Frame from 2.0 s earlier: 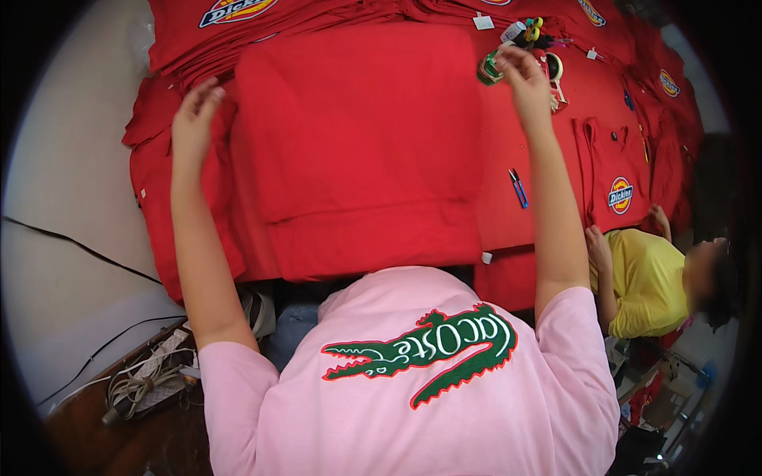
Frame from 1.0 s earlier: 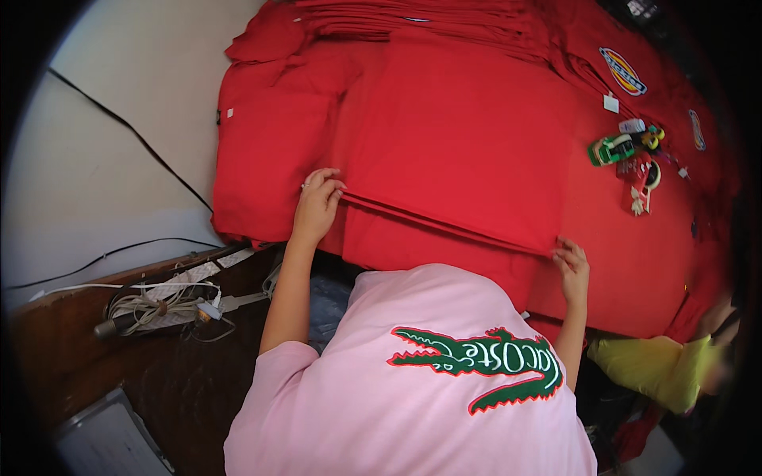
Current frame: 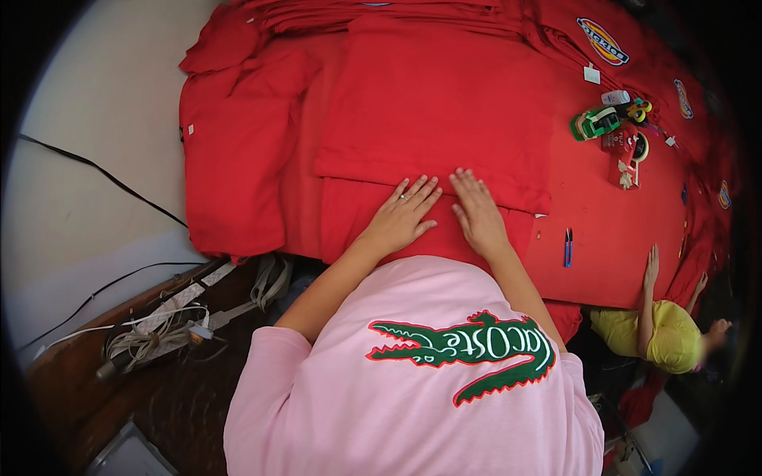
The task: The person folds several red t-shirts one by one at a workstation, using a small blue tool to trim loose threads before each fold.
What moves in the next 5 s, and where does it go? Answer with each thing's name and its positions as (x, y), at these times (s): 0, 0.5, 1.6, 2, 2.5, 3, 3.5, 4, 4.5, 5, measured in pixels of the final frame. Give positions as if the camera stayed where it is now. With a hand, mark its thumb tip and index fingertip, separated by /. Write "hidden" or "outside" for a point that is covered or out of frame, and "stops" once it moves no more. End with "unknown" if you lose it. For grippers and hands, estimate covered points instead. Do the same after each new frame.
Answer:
red Dickies sleeveless shirt: (438, 119) (435, 116) (442, 132) (444, 123) (509, 206) (473, 331) (412, 400) (520, 457) (493, 470) (570, 448)
left hand: (425, 214)/(430, 183) (356, 146)/(345, 139) (393, 195)/(393, 193) (438, 195)/(444, 170) (471, 199)/(488, 176) (443, 294)/(448, 245) (434, 412)/(480, 397) (138, 359)/(138, 368) outside (122, 370)/(107, 333)
right hand: (463, 204)/(462, 175) (523, 200)/(532, 180) (483, 263)/(483, 260) (492, 178)/(503, 165) (541, 263)/(617, 200) (573, 349)/(540, 359) (495, 410)/(486, 392) (669, 428)/(683, 424) outside outside

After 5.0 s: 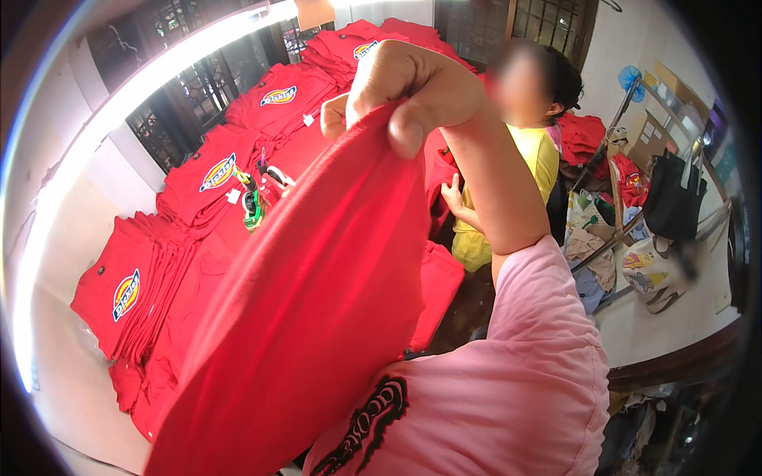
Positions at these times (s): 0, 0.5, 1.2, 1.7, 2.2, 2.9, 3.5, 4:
red Dickies sleeveless shirt: (310, 315) (146, 249) (251, 339) (256, 340) (239, 332) (238, 321) (239, 325) (242, 319)
left hand: outside (82, 430)/(72, 427) (272, 444)/(265, 438) (265, 449)/(260, 443) (256, 379)/(249, 365) (220, 327)/(210, 322) (226, 299)/(223, 296) (228, 298)/(224, 296)
right hand: (364, 185)/(385, 154) (210, 123)/(199, 115) (350, 319)/(340, 313) (357, 306)/(353, 302) (286, 324)/(274, 311) (238, 278)/(232, 269) (232, 287)/(232, 282) (256, 278)/(253, 269)

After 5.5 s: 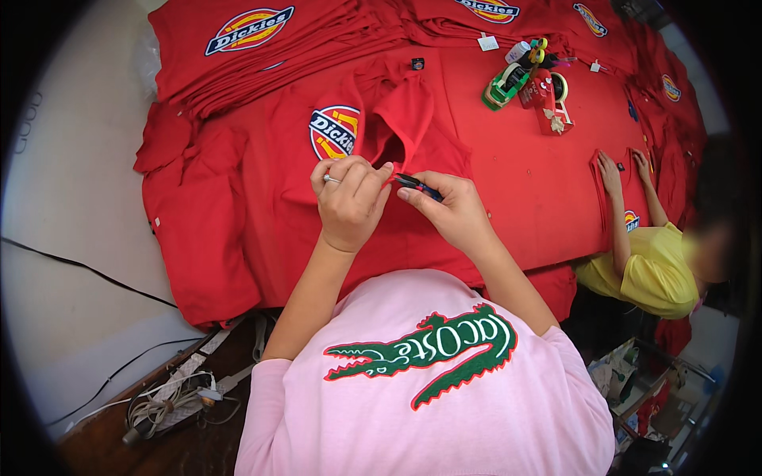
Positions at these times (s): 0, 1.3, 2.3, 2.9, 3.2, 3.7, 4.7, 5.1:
red Dickies sleeveless shirt: (387, 161) (387, 159) (376, 198) (449, 266) (570, 420) (520, 317) (375, 184) (374, 193)
small blue thread snips: (418, 186) (417, 183) (529, 210) stops
left hand: (383, 177)/(388, 169) (389, 183)/(392, 185) (304, 297)/(296, 300) (442, 278)/(409, 242) (343, 424)/(373, 415) (192, 375)/(176, 373) (349, 214)/(326, 187) (291, 213)/(269, 208)
right hand: (404, 193)/(409, 190) (406, 190)/(407, 194) (487, 196)/(497, 172) (546, 311)/(529, 303) unknown

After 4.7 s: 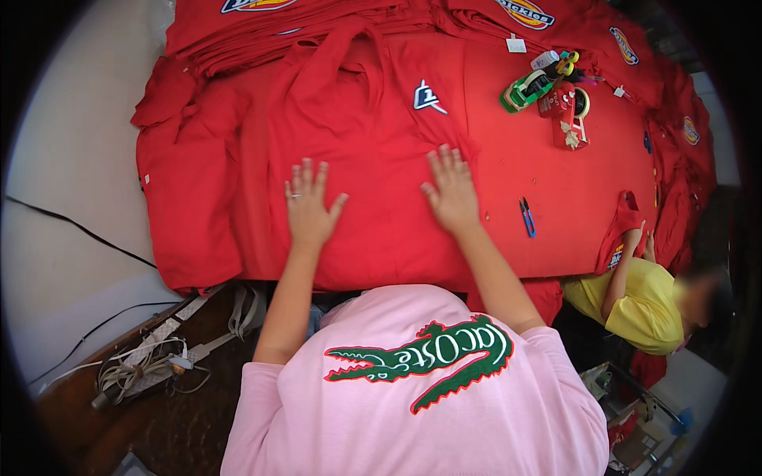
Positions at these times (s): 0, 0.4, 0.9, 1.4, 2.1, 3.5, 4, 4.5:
red Dickies sleeveless shirt: (375, 167) (373, 176) (376, 177) (379, 162) (379, 154) (334, 181) (328, 171) (352, 189)
left hand: (343, 193)/(324, 162) (283, 185)/(262, 177) (261, 183)/(256, 187) (279, 119)/(273, 106) (380, 223)/(381, 211) (206, 198)/(208, 173) (212, 231)/(230, 196) (271, 237)/(294, 200)
right hand: (424, 184)/(432, 152) (464, 170)/(474, 159) (479, 182)/(486, 173) (484, 150)/(487, 132) (426, 244)/(419, 233) (439, 186)/(445, 185) (394, 235)/(406, 222) (514, 215)/(528, 204)

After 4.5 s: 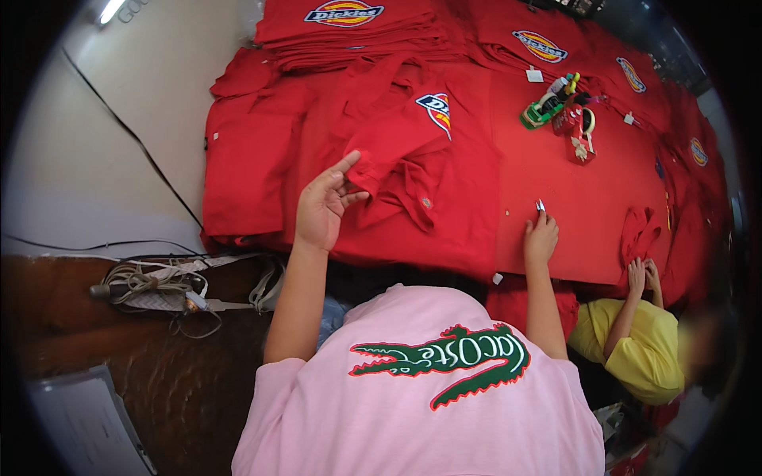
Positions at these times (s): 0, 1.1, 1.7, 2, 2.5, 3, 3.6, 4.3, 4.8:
red Dickies sleeveless shirt: (399, 149) (413, 139) (413, 140) (414, 136) (412, 137) (414, 139) (407, 147) (389, 149) (447, 48)
small blue thread snips: (541, 209) (471, 209) (487, 199) (464, 208) (474, 204) (465, 206) (535, 210) (542, 218) (542, 218)
left hand: (330, 172)/(351, 154) (434, 202)/(436, 169) (434, 200)/(438, 169) (439, 193)/(445, 165) (418, 187)/(423, 164) (427, 192)/(430, 165) (342, 178)/(341, 167) (238, 164)/(246, 158) (80, 53)/(101, 23)
right hand: (532, 222)/(544, 212) (457, 217)/(465, 202) (473, 204)/(479, 190) (455, 218)/(451, 200) (459, 212)/(467, 205) (455, 212)/(460, 205) (528, 209)/(539, 218) (526, 139)/(519, 131) unknown

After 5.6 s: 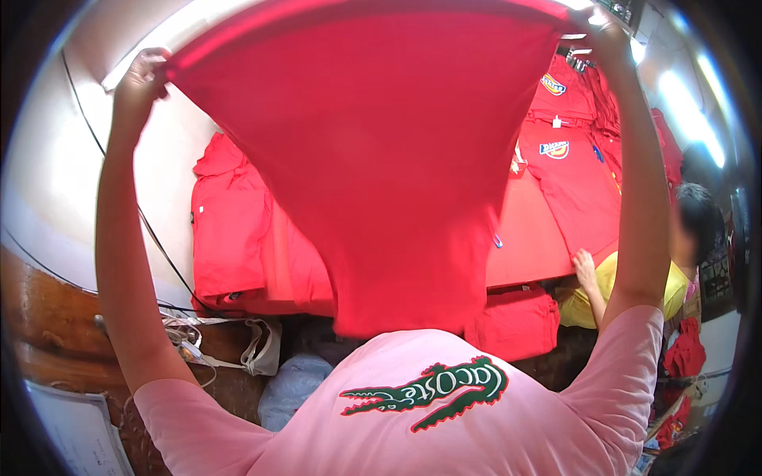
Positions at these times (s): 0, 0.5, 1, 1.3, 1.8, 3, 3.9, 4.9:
red Dickies sleeveless shirt: (387, 161) (373, 211) (376, 258) (376, 259) (369, 261) (377, 221) (368, 226) (370, 234)
left hand: (159, 70)/(164, 64) (248, 310)/(249, 299) (285, 351)/(285, 343) (286, 353)/(288, 346) (291, 366)/(291, 364) (319, 185)/(344, 199) (313, 165)/(313, 172) (290, 249)/(287, 235)
right hand: (575, 16)/(571, 12) (532, 266)/(530, 260) (477, 325)/(481, 327) (475, 332)/(480, 335) (460, 326)/(464, 330) (417, 167)/(410, 173) (418, 147)/(412, 157) (454, 233)/(459, 229)

